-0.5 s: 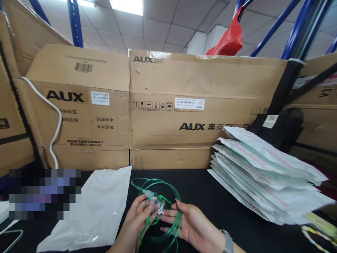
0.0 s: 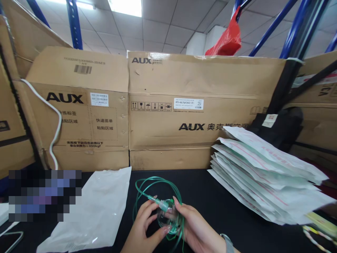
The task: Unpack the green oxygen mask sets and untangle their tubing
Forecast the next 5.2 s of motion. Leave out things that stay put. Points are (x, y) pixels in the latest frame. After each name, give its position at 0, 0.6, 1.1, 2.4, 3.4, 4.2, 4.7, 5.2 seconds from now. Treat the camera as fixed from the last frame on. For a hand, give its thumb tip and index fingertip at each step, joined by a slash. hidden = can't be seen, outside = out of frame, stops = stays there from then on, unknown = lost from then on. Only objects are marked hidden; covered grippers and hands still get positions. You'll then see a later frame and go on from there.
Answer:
green oxygen mask with tubing: (164, 212) (172, 199) (181, 189) (166, 209) (162, 215) (170, 220) (160, 231) (159, 226)
white and clear packaging pouch: (95, 209) (94, 206) (122, 198) (118, 186) (110, 189) (124, 203) (121, 207) (135, 206)
left hand: (165, 227)/(160, 205) (132, 193)/(127, 182) (113, 222)/(126, 210) (129, 192)/(129, 197) (119, 185)/(117, 195) (142, 211)/(141, 221) (145, 215)/(148, 220) (154, 233)/(162, 213)
right hand: (171, 200)/(172, 204) (182, 188)/(177, 189) (187, 179)/(187, 180) (175, 198)/(175, 202) (174, 201)/(172, 210) (173, 205)/(176, 213) (164, 216)/(169, 229) (168, 212)/(172, 224)

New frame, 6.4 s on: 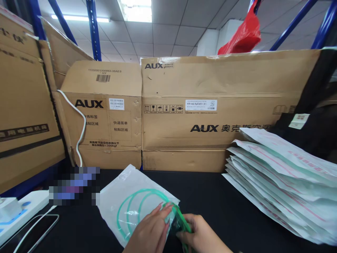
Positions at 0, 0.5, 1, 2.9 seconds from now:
green oxygen mask with tubing: (161, 214) (156, 214) (148, 216) (148, 208)
white and clear packaging pouch: (137, 204) (132, 209) (133, 215) (143, 209)
left hand: (167, 224)/(174, 211) (164, 220)/(170, 206) (166, 224)/(170, 221) (163, 212)/(163, 219)
right hand: (178, 235)/(175, 229) (171, 221)/(170, 225) (177, 213)/(170, 208) (167, 235)/(167, 241)

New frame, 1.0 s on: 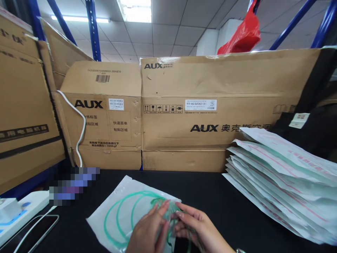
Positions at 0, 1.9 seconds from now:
green oxygen mask with tubing: (147, 216) (148, 208)
white and clear packaging pouch: (133, 215) (142, 209)
left hand: (166, 224)/(170, 221) (163, 212)/(163, 219)
right hand: (176, 213)/(170, 209) (167, 235)/(167, 242)

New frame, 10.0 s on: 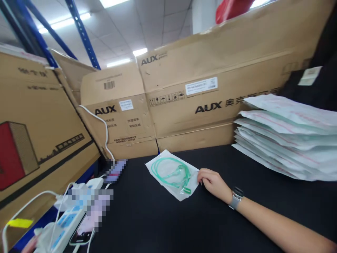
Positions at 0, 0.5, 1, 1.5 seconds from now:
right hand: (206, 177)/(200, 184) (218, 171)/(211, 178) (218, 169)/(212, 178) (221, 165)/(216, 173)

